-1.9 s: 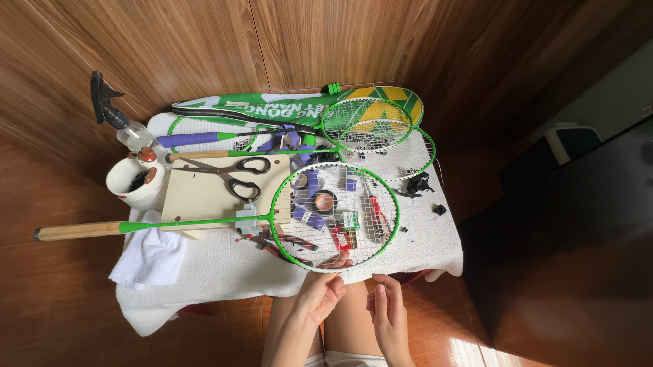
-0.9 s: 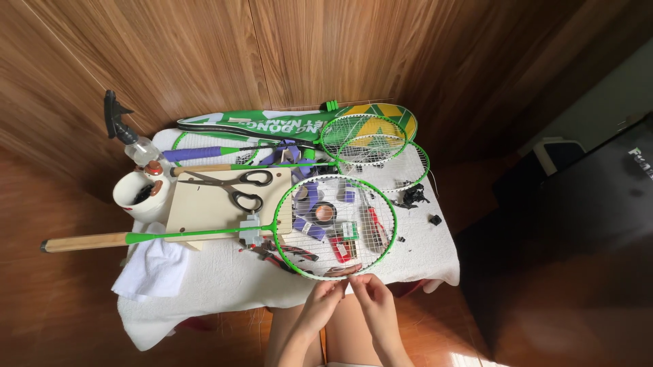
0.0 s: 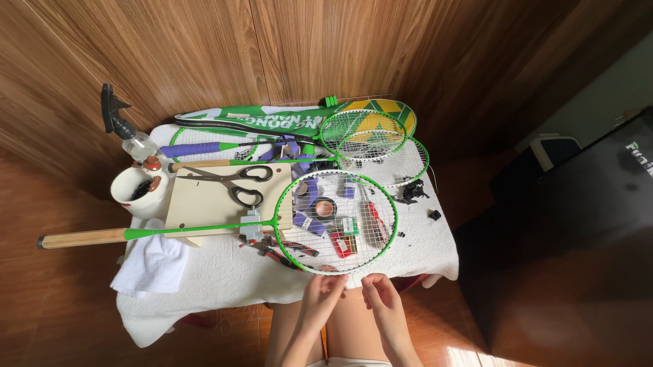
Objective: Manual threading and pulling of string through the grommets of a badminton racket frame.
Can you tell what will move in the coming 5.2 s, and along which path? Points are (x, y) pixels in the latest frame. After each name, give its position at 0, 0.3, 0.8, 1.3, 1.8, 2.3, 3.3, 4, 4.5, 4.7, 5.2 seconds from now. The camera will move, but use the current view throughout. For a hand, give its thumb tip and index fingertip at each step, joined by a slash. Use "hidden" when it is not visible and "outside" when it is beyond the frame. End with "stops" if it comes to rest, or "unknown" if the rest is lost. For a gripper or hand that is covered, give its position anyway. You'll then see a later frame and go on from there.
left hand: (345, 278)/(344, 274) (337, 274)/(340, 266) (338, 266)/(343, 260) (336, 275)/(332, 255) (338, 270)/(340, 263) (342, 265)/(346, 261) (347, 270)/(352, 266) (340, 265)/(343, 259) (341, 269)/(345, 265) (342, 273)/(347, 266) (343, 275)/(353, 268)

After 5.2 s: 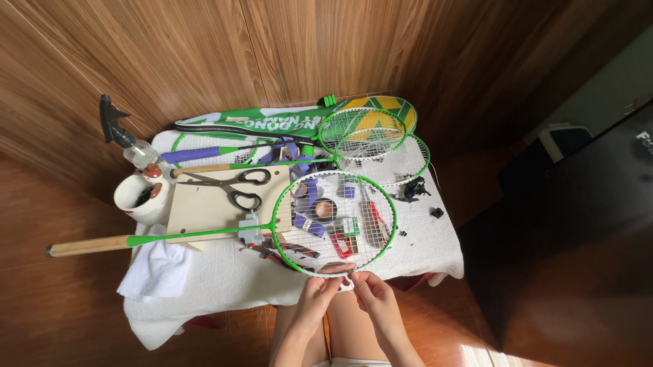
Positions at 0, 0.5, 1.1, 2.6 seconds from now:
thin white racket string: (349, 277) (366, 289) (377, 295) (365, 308)
left hand: (341, 274)/(352, 267) (345, 282)/(352, 282) (353, 281)/(361, 280) (350, 273)/(354, 264)
right hand: (356, 275)/(349, 283) (366, 311)/(374, 317) (402, 325)/(398, 317) (362, 312)/(358, 308)

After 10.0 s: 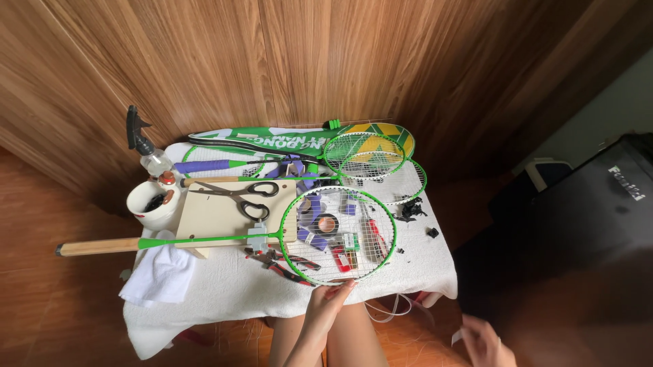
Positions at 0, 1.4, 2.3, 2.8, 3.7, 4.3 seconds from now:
left hand: (352, 281)/(354, 293) (364, 302)/(356, 304) (337, 276)/(340, 297) stops

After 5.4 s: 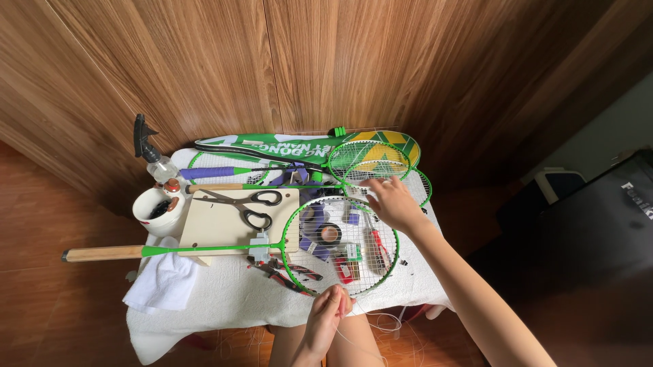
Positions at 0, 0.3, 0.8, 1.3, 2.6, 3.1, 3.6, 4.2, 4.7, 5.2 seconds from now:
thin white racket string: (381, 326) (378, 325) (380, 325) (377, 327) (346, 335) (349, 329) (343, 331) (340, 330) (347, 328) (347, 327)
left hand: (336, 287)/(338, 310) (342, 299)/(348, 319) (341, 303)/(348, 315) (327, 288)/(328, 311) (301, 317)/(299, 302) (338, 308)/(346, 303) (341, 308)/(348, 301) (323, 304)/(325, 299) (332, 290)/(349, 281) (333, 288)/(349, 283)
right hand: (367, 200)/(362, 193) (374, 204)/(377, 220) (374, 202)/(377, 215) (370, 246)/(349, 243) (365, 310)/(370, 320) (347, 337)/(352, 333) (355, 319)/(357, 327) (353, 315)/(357, 322) (354, 313)/(357, 319) (355, 309)/(359, 315)

